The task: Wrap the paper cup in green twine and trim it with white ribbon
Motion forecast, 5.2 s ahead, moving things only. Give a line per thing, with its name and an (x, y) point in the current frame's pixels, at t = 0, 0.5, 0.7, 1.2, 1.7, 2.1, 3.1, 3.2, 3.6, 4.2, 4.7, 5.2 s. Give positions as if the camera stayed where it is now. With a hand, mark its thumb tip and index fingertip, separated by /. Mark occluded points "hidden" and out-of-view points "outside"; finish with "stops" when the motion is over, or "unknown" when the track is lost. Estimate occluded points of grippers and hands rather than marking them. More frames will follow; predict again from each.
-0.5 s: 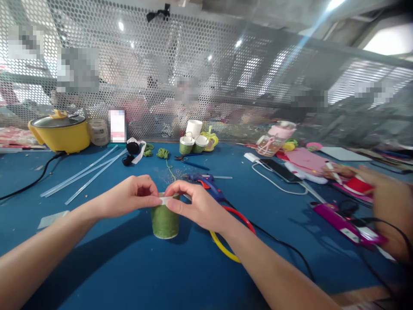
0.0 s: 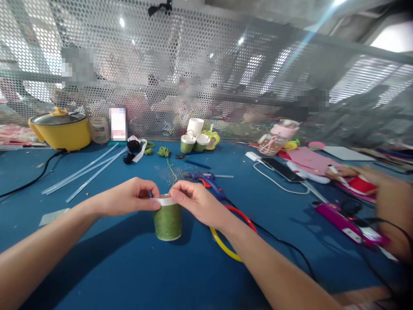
left hand: (161, 205)/(156, 207) (163, 210)/(158, 212) (164, 206)/(163, 206) (165, 203)/(159, 210) (162, 201)/(157, 207) (165, 207)/(159, 212) (164, 204)/(161, 210) (164, 202)/(161, 210) (167, 200)/(162, 207) (160, 200)/(156, 203) (159, 207)/(158, 206) (160, 199)/(162, 184)
right hand: (169, 190)/(170, 200) (162, 201)/(169, 208) (163, 200)/(171, 208) (160, 201)/(171, 208) (169, 197)/(177, 205) (175, 183)/(169, 200) (169, 190)/(176, 204) (170, 190)/(178, 203) (170, 188)/(179, 201) (177, 183)/(170, 195) (168, 194)/(170, 203) (167, 194)/(170, 201)

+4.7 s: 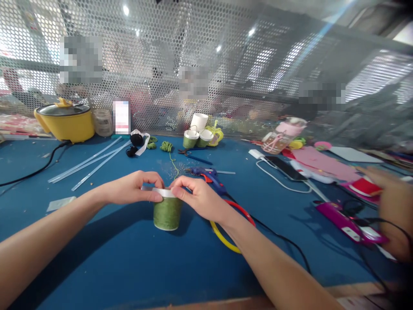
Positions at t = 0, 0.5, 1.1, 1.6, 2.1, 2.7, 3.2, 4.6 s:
green twine-wrapped paper cup: (167, 212) (166, 208) (165, 195) (160, 181) (152, 189) (152, 188) (151, 190) (148, 191)
white ribbon strip: (165, 194) (165, 188) (140, 210) (146, 208) (151, 242) (149, 237) (145, 238) (140, 237)
blue hot glue gun: (209, 176) (209, 176) (209, 176) (209, 176) (209, 176) (209, 176) (210, 160) (205, 188)
left hand: (162, 198)/(161, 198) (163, 191)/(165, 177) (166, 187)/(160, 185) (157, 186)/(149, 182) (164, 205)/(160, 182) (160, 198)/(152, 179) (157, 201)/(155, 177) (154, 201)/(154, 180)
right hand: (171, 187)/(172, 195) (171, 186)/(173, 193) (173, 186)/(173, 190) (169, 186)/(169, 192) (165, 192)/(165, 196) (214, 165)/(215, 170) (211, 174)/(211, 172) (197, 199)/(195, 202)

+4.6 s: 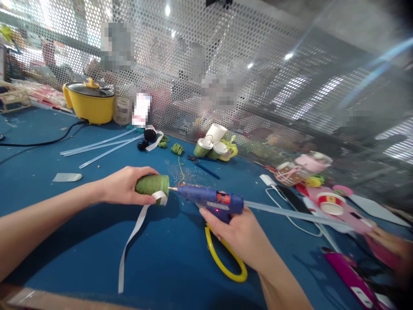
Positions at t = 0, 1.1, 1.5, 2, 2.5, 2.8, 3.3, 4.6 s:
right hand: (201, 209)/(198, 211) (202, 204)/(201, 208) (203, 207)/(199, 209) (204, 210)/(199, 211) (202, 209)/(199, 211) (203, 205)/(201, 210) (203, 203)/(202, 209) (202, 207)/(218, 230)

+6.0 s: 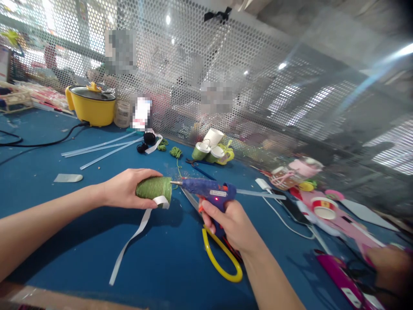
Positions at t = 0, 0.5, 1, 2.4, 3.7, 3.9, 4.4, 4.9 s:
green twine-wrapped paper cup: (155, 189) (156, 188) (154, 181) (165, 184) (162, 214) (160, 218) (156, 229) (155, 208)
white ribbon strip: (136, 233) (136, 233) (137, 229) (150, 221) (161, 194) (161, 197) (160, 204) (163, 190)
blue hot glue gun: (212, 191) (210, 187) (217, 184) (219, 194) stops
left hand: (155, 203)/(162, 177) (157, 202)/(163, 176) (157, 195)/(161, 170) (168, 204)/(168, 183) (151, 183)/(148, 188) (152, 185)/(148, 191) (155, 194)/(145, 201) (153, 173)/(155, 163)
right hand: (200, 201)/(200, 212) (202, 195)/(201, 204) (212, 184)/(212, 197) (183, 187)/(180, 190) (175, 207)/(176, 212) (174, 211)/(176, 217) (171, 216)/(173, 221) (172, 203)/(172, 207)

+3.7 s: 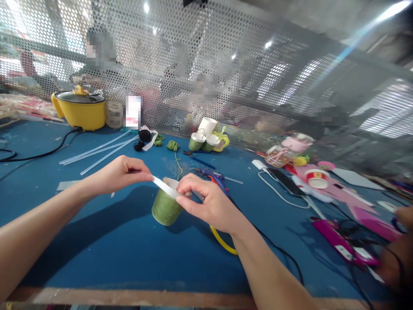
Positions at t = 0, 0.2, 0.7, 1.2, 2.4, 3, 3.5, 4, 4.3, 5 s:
green twine-wrapped paper cup: (167, 205) (166, 209) (164, 219) (160, 201) (163, 191) (166, 196) (167, 195) (164, 192) (164, 187) (167, 181)
white ribbon strip: (164, 187) (164, 190) (164, 197) (165, 183) (171, 180) (176, 192) (179, 195) (176, 187) (175, 184) (172, 190)
left hand: (152, 178)/(150, 184) (154, 180)/(151, 186) (158, 188)/(149, 197) (153, 169)/(154, 159) (168, 209)/(164, 166) (164, 211)/(168, 167) (165, 213)/(170, 167) (165, 206)/(167, 167) (166, 203)/(164, 164) (160, 188)/(168, 159)
right hand: (179, 197)/(180, 202) (178, 201)/(180, 206) (176, 206)/(178, 210) (175, 194)/(175, 198) (170, 186)/(175, 193) (174, 180)/(179, 196) (171, 181)/(181, 194) (171, 182)/(182, 194) (177, 177)/(175, 190) (172, 185)/(174, 192)

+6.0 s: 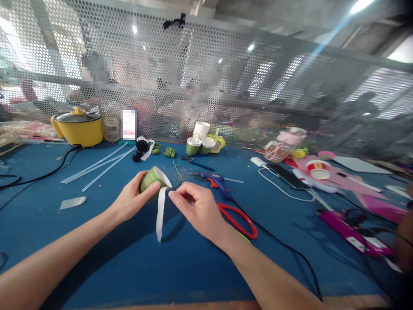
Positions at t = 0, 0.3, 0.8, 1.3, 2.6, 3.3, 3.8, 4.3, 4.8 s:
green twine-wrapped paper cup: (154, 181) (153, 180) (152, 180) (153, 180) (152, 192) (154, 194) (157, 198) (156, 198) (154, 194)
white ribbon strip: (160, 212) (157, 208) (160, 200) (158, 211) (144, 223) (143, 224) (135, 231) (135, 231) (136, 227)
blue hot glue gun: (216, 180) (216, 180) (216, 180) (214, 180) (204, 198) (204, 194) stops
left hand: (159, 182)/(155, 175) (158, 181)/(153, 174) (154, 176)/(150, 171) (163, 189)/(153, 172) (161, 202)/(154, 193) (163, 206)/(156, 192) (164, 212)/(161, 190) (163, 210)/(159, 188) (163, 205)/(156, 189)
right hand: (170, 192)/(176, 204) (164, 202)/(168, 213) (175, 189)/(175, 194) (214, 182)/(215, 181) (198, 208)/(207, 218) (198, 205)/(206, 214) stops

